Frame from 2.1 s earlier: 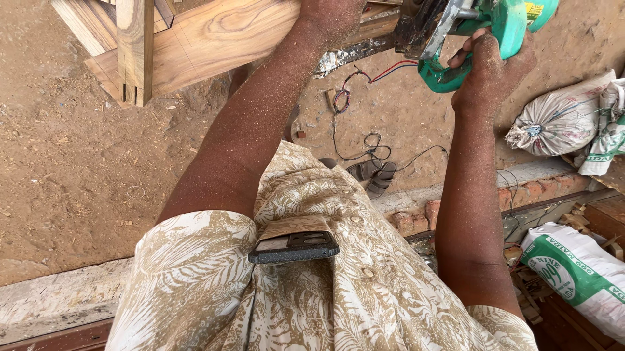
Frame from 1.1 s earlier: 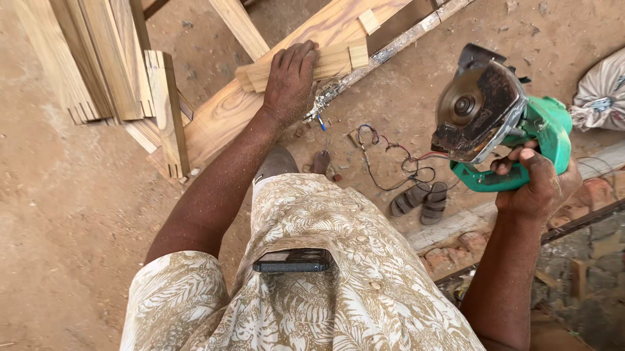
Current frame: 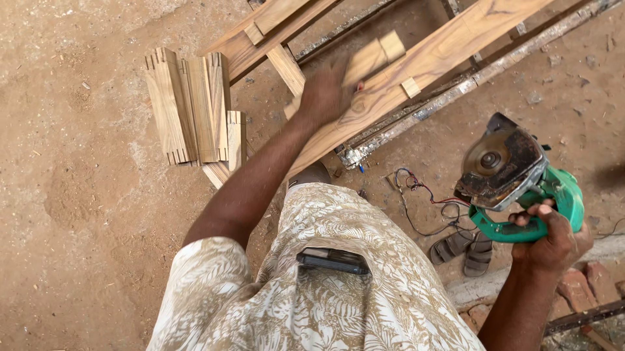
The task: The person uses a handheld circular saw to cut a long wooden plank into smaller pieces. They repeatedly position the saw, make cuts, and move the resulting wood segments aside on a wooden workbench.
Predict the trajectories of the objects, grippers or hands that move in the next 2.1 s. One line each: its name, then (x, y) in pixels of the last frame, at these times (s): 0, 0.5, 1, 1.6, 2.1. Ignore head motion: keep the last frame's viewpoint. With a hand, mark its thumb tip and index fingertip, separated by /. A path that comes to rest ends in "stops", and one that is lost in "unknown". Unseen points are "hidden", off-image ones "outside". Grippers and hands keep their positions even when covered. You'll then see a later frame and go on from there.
green handheld circular saw: (518, 180) (519, 191) (510, 164) (501, 162) (504, 177)
short slotted wooden piece: (347, 74) (286, 3) (268, 19) hidden hidden
short slotted wooden piece: (236, 141) (236, 141) (236, 141) (244, 132) (316, 119)
left hand: (360, 86)/(350, 55) outside (247, 92)/(233, 86) (259, 145)/(243, 131) (325, 121)/(329, 104)
right hand: (544, 210)/(545, 209) (544, 222)/(545, 218) (541, 198)/(540, 197) (532, 196)/(533, 193) (534, 208)/(535, 203)

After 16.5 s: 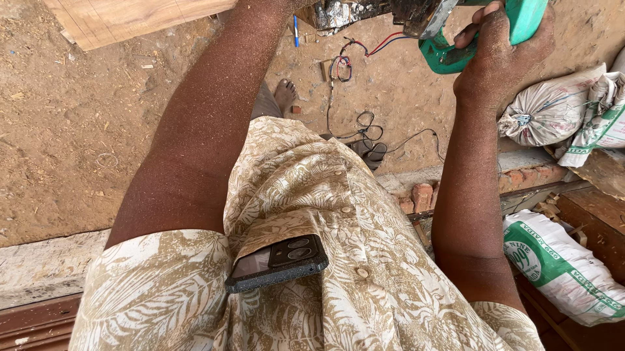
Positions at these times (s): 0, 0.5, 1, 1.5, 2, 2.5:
green handheld circular saw: (469, 24) (471, 13) (555, 22) (538, 83) (517, 92) (520, 98)
right hand: (498, 14)/outside outside (592, 40)/(582, 33) (549, 121)/(554, 114) (525, 126)/(530, 121) (541, 137)/(544, 131)

